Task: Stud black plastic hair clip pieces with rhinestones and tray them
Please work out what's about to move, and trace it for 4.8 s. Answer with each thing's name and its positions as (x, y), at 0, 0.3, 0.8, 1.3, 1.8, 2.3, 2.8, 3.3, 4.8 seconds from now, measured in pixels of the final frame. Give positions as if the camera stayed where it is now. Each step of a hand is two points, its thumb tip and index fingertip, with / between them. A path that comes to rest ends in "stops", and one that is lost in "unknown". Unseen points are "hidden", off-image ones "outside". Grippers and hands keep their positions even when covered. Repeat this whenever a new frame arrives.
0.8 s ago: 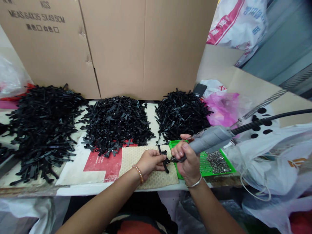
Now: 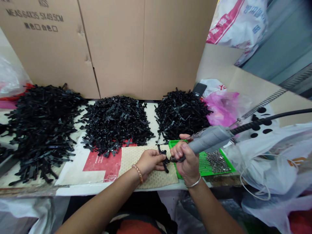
grey electric screwdriver: (204, 140) (203, 140) (204, 141) (204, 141) (205, 141) (205, 142) (202, 142) (193, 140) (199, 123)
left hand: (170, 155)/(163, 159) (170, 155)/(162, 159) (170, 155)/(163, 159) (168, 156)/(163, 159) (170, 155)/(162, 159) (170, 155)/(163, 158) (169, 156)/(161, 159) (170, 155)/(163, 160) (172, 160)/(169, 160)
right hand: (183, 143)/(182, 138) (181, 144)/(181, 139) (182, 143)/(181, 138) (182, 144)/(181, 138) (182, 143)/(182, 138) (182, 144)/(182, 139) (179, 146)/(179, 142) (174, 147)/(172, 142) (187, 127)/(187, 125)

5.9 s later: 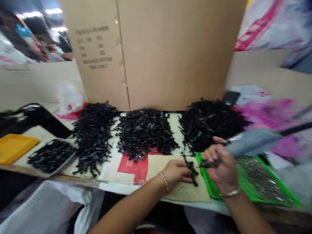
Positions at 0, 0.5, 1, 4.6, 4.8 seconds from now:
grey electric screwdriver: (244, 146) (236, 146) (237, 147) (224, 139) (224, 139)
left hand: (198, 172)/(194, 171) (200, 173)/(196, 171) (199, 173)/(197, 171) (104, 139)/(106, 139) (103, 136)/(103, 135)
right hand: (219, 145)/(219, 140) (212, 146)/(210, 142) (212, 147)/(211, 142) (195, 172)/(202, 160) (182, 144)/(180, 136)

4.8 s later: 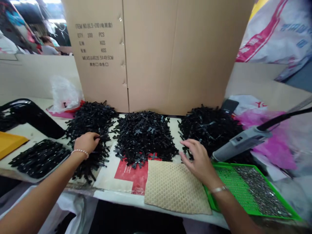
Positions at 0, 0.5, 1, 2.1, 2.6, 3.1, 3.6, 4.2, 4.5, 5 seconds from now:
black plastic strip: hidden (111, 155) (114, 169) hidden (89, 146) (129, 176) (141, 176) (127, 179) (128, 189) (140, 182)
black plastic strip: hidden hidden (178, 132) (186, 158) (167, 164) (137, 173) (137, 193) (164, 173) (153, 179) (145, 186)
left hand: (98, 139)/(98, 138) (113, 152)/(116, 147) (114, 167)/(122, 160) (97, 154)/(98, 155) (93, 146)/(93, 146) (138, 178)/(139, 177) (134, 178)/(144, 175) (137, 179)/(139, 170) (133, 183)/(135, 185) (142, 178)/(148, 186)
right hand: (183, 152)/(181, 144) (182, 137)/(181, 136) (180, 134)/(177, 130) (182, 158)/(179, 150) (181, 154)/(182, 142) (139, 177)/(138, 166) (143, 197)/(142, 188) (161, 171)/(158, 165) (156, 183)/(153, 176) (152, 192)/(151, 189)

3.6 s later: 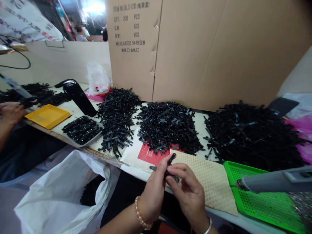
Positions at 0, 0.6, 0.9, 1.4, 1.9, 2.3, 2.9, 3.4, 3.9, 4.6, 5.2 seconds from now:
black plastic strip: (170, 161) (154, 160) (156, 169) (166, 166) (175, 169) (176, 167) (151, 154) (163, 161) (179, 176) (180, 175) (178, 178)
black plastic strip: (166, 174) (193, 163) (181, 166) (172, 170) (173, 171) (171, 168) (159, 164) (167, 172) (178, 189) (183, 190) (177, 189)
black cross-shaped plastic piece: hidden hidden hidden hidden hidden hidden hidden (179, 145) (181, 166) (185, 172) (183, 166)
left hand: (165, 161)/(172, 160) (166, 162)/(165, 155) (161, 165)/(161, 167) (170, 162)/(173, 171) (176, 170)/(180, 169) (176, 167)/(179, 173) (155, 156)/(155, 164) (165, 161)/(165, 168) (180, 180)/(177, 186) (181, 178)/(184, 183) (181, 177)/(183, 185)
right hand: (172, 179)/(171, 171) (191, 160)/(186, 155) (185, 170)/(180, 164) (180, 177)/(177, 174) (181, 179)/(179, 176) (179, 181)/(176, 178) (176, 146)/(175, 148) (175, 147)/(176, 145) (182, 173)/(178, 160) (187, 177)/(180, 164) (185, 166)/(182, 158)

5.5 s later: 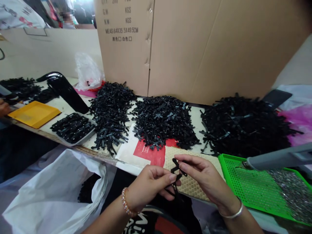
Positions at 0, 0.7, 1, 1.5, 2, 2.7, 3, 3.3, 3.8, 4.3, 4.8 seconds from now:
grey electric screwdriver: (282, 158) (282, 158) (282, 158) (282, 158) (282, 158) (282, 158) (282, 158) (282, 127) (309, 149) (299, 147) (298, 148)
black plastic strip: (177, 177) (173, 168) (173, 166) (172, 164) (159, 158) (168, 155) (178, 155) (210, 160) (215, 162) stops
black plastic strip: (175, 189) (175, 184) (175, 182) (176, 183) (174, 176) (177, 170) (185, 178) (213, 181) (216, 180) (215, 181) (214, 182)
black cross-shaped plastic piece: (178, 167) (180, 164) (177, 160) (176, 159) (171, 160) (174, 162) (185, 164) (215, 170) (220, 171) stops
left hand: (179, 176)/(180, 185) (179, 171)/(179, 175) (179, 169)/(176, 173) (178, 168)/(175, 170) (170, 161)/(162, 152) (177, 166)/(175, 162) (190, 167)/(185, 166) (225, 173)/(212, 170) (232, 173)/(216, 170) (231, 176)/(217, 170) (229, 176)/(215, 169)
right hand: (179, 165)/(174, 158) (181, 167)/(177, 154) (179, 164)/(176, 153) (178, 162)/(177, 154) (174, 167)/(174, 163) (174, 175)/(173, 162) (198, 175)/(202, 160) (242, 131)/(251, 121) (260, 145)/(254, 141) (254, 145)/(249, 142) (253, 145)/(248, 142)

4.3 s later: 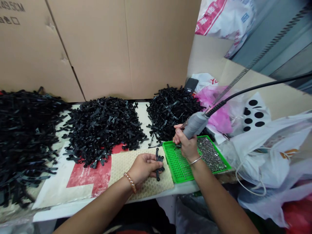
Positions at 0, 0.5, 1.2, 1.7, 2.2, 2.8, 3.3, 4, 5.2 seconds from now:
grey electric screwdriver: (193, 126) (193, 126) (211, 129) (190, 136) (189, 137) (189, 138) (191, 139) (193, 142) (184, 142)
right hand: (177, 129)/(176, 127) (177, 130)/(175, 127) (188, 127)/(186, 123) (174, 132)/(172, 129) (173, 133)/(170, 131) (172, 135)/(170, 132) (173, 135)/(172, 132) (173, 138)/(172, 134) (167, 139)/(166, 137)

